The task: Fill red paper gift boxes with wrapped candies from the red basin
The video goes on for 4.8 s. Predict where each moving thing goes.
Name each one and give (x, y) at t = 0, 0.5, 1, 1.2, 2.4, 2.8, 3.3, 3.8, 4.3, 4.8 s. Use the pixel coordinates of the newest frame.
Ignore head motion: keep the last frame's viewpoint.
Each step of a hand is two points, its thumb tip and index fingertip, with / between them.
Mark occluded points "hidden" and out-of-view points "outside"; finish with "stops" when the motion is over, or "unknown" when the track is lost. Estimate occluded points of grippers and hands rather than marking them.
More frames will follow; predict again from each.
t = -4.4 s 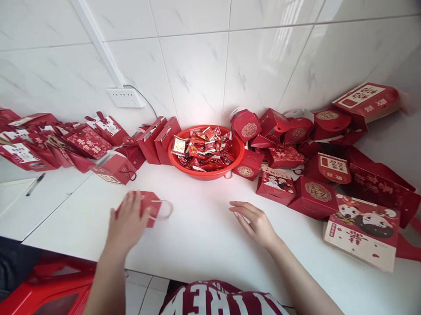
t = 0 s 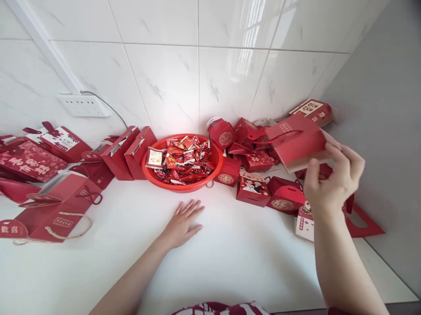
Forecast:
red gift box with dark red cord handles: (297, 143) (213, 214) (215, 214) (212, 216) (214, 229) (215, 229) (218, 227) (217, 226) (212, 218) (208, 215)
left hand: (201, 226)/(206, 207) (194, 215)/(201, 205) (206, 207)/(201, 214) (196, 202)/(183, 213) (203, 248)/(212, 205) (211, 259)/(211, 201) (214, 248)/(213, 202) (213, 245)/(207, 197) (210, 239)/(202, 194) (208, 234)/(200, 193)
right hand: (312, 163)/(326, 144) (225, 205)/(217, 201) (232, 213)/(230, 215) (232, 216)/(238, 223) (223, 245)/(213, 205) (220, 238)/(219, 194) (223, 205)/(217, 206) (217, 203)/(217, 209) (210, 234)/(212, 233) (204, 229)/(212, 232)

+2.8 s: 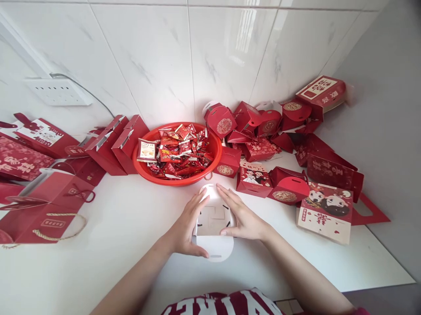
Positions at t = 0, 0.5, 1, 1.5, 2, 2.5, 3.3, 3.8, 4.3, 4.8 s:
red gift box with dark red cord handles: (214, 225) (217, 222) (216, 222) (210, 214) (206, 210) (204, 211) (200, 209) stops
left hand: (211, 259)/(209, 197) (213, 244)/(211, 198) (212, 241)/(205, 193) (209, 235)/(199, 189) (207, 231)/(197, 188) (208, 233)/(196, 188) (203, 226)/(192, 187) stops
right hand: (219, 235)/(217, 189) (222, 200)/(216, 201) (215, 199)/(215, 204) (209, 233)/(211, 230) (202, 227)/(211, 228) (211, 241)/(208, 228) (207, 182)/(203, 192) (190, 170)/(193, 167) (191, 149)/(192, 145) (198, 155)/(192, 151)

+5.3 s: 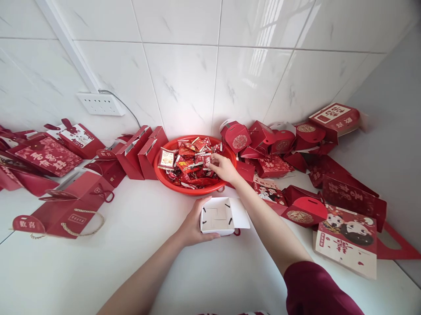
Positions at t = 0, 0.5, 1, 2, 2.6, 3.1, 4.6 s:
red candy with a row of white circles: (208, 162) (222, 197) (216, 209) (217, 215) stops
right hand: (206, 164)/(207, 163) (224, 202)/(221, 199) (224, 209)/(221, 210) (214, 170)/(211, 171) (203, 176)/(204, 175) (198, 166)/(201, 173) (198, 161)/(201, 161)

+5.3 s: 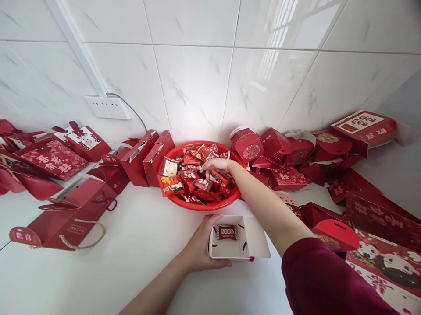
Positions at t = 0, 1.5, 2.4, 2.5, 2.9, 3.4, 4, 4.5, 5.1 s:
red candy with a cream emblem: hidden hidden hidden hidden hidden hidden (201, 190) (219, 190) (222, 218)
right hand: (202, 171)/(201, 176) (201, 190)/(203, 188) (206, 184)/(205, 178) unknown

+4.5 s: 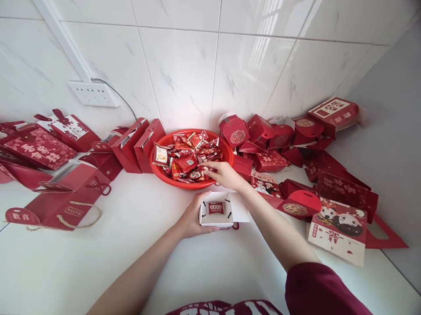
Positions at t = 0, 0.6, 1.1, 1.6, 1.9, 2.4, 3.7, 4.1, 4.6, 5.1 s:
red candy with a cream emblem: (205, 170) (209, 194) (212, 215) (213, 219) stops
right hand: (205, 172)/(198, 168) (229, 192)/(215, 186) (219, 211)/(219, 219) (222, 216)/(220, 220) (205, 160)/(200, 167) (192, 169)/(186, 171) (194, 173)/(192, 170) (187, 166)/(188, 167) (185, 174)/(185, 173) (182, 174)/(183, 177)

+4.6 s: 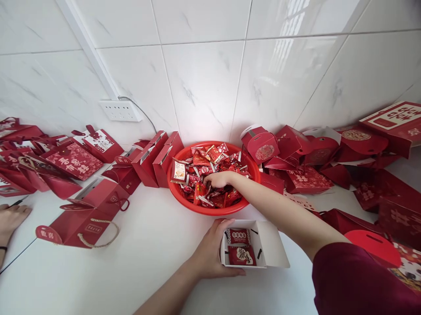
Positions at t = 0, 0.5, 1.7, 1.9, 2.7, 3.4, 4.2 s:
red gift box with dark red cord handles: (243, 246) (243, 247) (243, 247) (242, 246) (243, 247) (246, 246) (269, 266)
left hand: (244, 280)/(235, 220) (244, 282)/(235, 221) (245, 284)/(235, 221) (245, 283)/(235, 221) (245, 280)/(236, 221) (246, 273)/(236, 218) (223, 272)/(219, 230)
right hand: (205, 191)/(205, 188) (201, 190)/(202, 193) (202, 187)/(195, 187) (195, 181)/(193, 185) (200, 194)/(199, 191) (241, 240)/(235, 242) (328, 266)/(317, 237)

